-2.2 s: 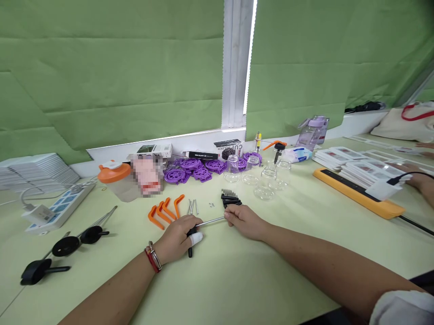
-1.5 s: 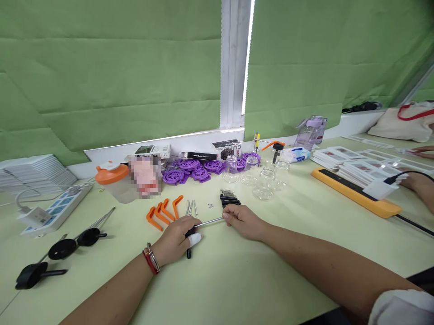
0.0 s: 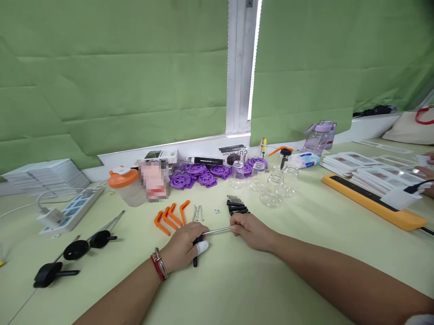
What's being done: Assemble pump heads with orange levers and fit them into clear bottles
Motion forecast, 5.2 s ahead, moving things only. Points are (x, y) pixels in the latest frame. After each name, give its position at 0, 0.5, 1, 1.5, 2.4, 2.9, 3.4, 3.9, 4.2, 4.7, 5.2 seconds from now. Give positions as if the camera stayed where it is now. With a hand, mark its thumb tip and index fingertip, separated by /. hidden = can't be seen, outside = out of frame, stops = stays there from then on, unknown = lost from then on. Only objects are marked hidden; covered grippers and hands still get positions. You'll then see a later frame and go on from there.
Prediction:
black pump head with tube: (203, 236) (174, 223) (130, 230) stops
black L-shaped nozzle: hidden hidden hidden hidden hidden (235, 234) (235, 234) (232, 239) (219, 243) (208, 233) (208, 233)
left hand: (207, 242)/(211, 236) (177, 216)/(177, 201) (136, 226)/(134, 219) (159, 211)/(157, 206) (186, 231)/(198, 223) (187, 230)/(199, 223) (186, 230)/(197, 224) (200, 236)/(207, 226) (222, 248)/(226, 245) (212, 238)/(213, 237) (212, 240)/(213, 236)
right hand: (234, 227)/(234, 232) (232, 225)/(228, 224) (236, 217)/(233, 217) (238, 211)/(231, 205) (228, 230)/(222, 220) (248, 203)/(241, 200) (240, 216)/(237, 216) (232, 242)/(228, 241) (224, 248)/(224, 247) (232, 211)/(228, 211) (225, 215)/(222, 217)

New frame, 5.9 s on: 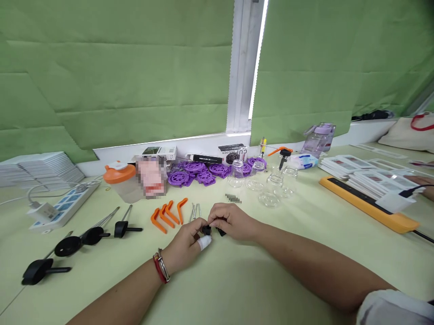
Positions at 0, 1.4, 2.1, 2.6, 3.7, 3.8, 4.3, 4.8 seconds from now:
black L-shaped nozzle: (206, 230) (206, 227) (205, 228) (206, 228) (204, 235) (204, 238) (201, 252) (191, 259)
small metal spring: hidden (232, 198) (234, 192) (212, 222) hidden hidden hidden hidden
left hand: (210, 238)/(210, 235) (211, 234)/(211, 232) (212, 235)/(210, 233) (211, 236)/(212, 232) (207, 235)/(208, 226) (205, 234)/(208, 230) (200, 242)/(199, 244) (184, 253)/(187, 248)
right hand: (213, 223)/(208, 227) (234, 196)/(229, 196) (232, 193)/(230, 188) (218, 222)/(212, 222) (233, 193)/(229, 194) (237, 196)/(234, 196) (239, 218)/(238, 215) (238, 215)/(234, 215)

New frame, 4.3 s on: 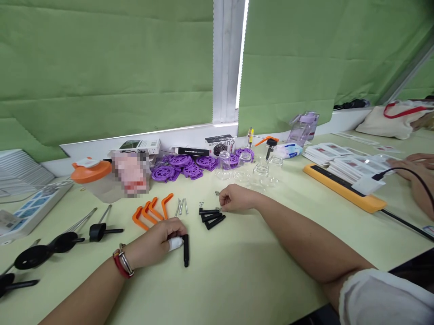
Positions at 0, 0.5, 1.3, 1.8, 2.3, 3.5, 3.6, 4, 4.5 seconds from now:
black L-shaped nozzle: (186, 250) (174, 258) (172, 267) (170, 275) stops
black L-shaped nozzle: (216, 221) (216, 221) (216, 240) (206, 230) (196, 234) (200, 234) (199, 233) (200, 232) (195, 235)
small metal spring: (220, 209) (220, 209) (220, 209) (220, 209) hidden (218, 205) (218, 204) (200, 226) hidden
left hand: (184, 240)/(184, 241) (167, 252)/(171, 247) (206, 242)/(210, 242) (199, 236)/(204, 234) (207, 242)/(203, 243) stops
right hand: (225, 211)/(225, 209) (224, 209)/(221, 209) (227, 210)/(222, 216) (224, 202)/(221, 205) (206, 226)/(203, 227) (226, 206)/(217, 206) (224, 206)/(215, 205) (204, 225)/(200, 219) (207, 236)/(199, 240)

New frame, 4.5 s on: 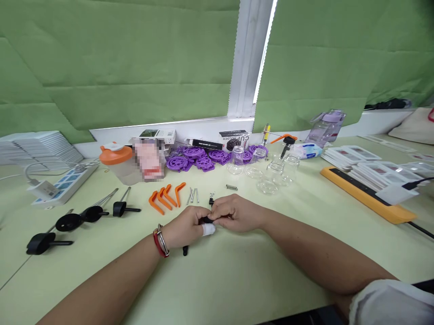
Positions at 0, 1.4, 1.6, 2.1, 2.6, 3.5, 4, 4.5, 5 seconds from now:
black L-shaped nozzle: (206, 220) (200, 232) (197, 236) (195, 243) stops
black L-shaped nozzle: hidden (220, 208) (219, 213) (206, 209) (204, 214) (209, 217) stops
left hand: (216, 228)/(214, 230) (198, 219)/(200, 222) (193, 221)/(194, 226) (211, 214)/(216, 210) (211, 221)/(210, 222) (216, 224)/(214, 225) stops
right hand: (217, 223)/(209, 225) (225, 214)/(221, 210) (225, 217)/(223, 214) (214, 215)/(212, 212) (215, 192)/(213, 194) (238, 181)/(236, 183) (225, 187)/(222, 190) stops

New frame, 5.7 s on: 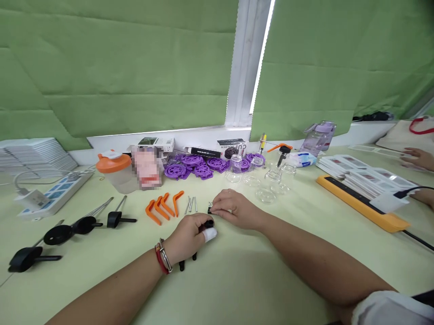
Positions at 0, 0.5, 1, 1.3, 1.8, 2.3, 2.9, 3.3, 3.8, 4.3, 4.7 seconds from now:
black L-shaped nozzle: (209, 223) (208, 224) (209, 224) (209, 224) (209, 224) (209, 224) (209, 223) (208, 224) (207, 225) (210, 233) (217, 241)
small metal spring: hidden hidden (228, 195) (227, 196) (227, 199) (215, 202) (210, 216) hidden hidden hidden hidden
left hand: (215, 230)/(213, 233) (215, 230)/(215, 230) (214, 230)/(212, 233) (214, 230)/(212, 233) (214, 230)/(211, 234) (214, 231)/(211, 235) (214, 232)/(211, 234) (215, 232)/(214, 232) (214, 231)/(211, 234) (212, 234)/(214, 227) (204, 232)/(216, 233)
right hand: (215, 212)/(209, 214) (213, 221)/(207, 226) (233, 194)/(231, 192) (230, 199)/(231, 198) (233, 200)/(232, 203) (221, 205)/(213, 194) (211, 217)/(212, 211) (212, 222)/(213, 224) (216, 227)/(213, 232) (221, 216)/(222, 211) (222, 217)/(223, 216)

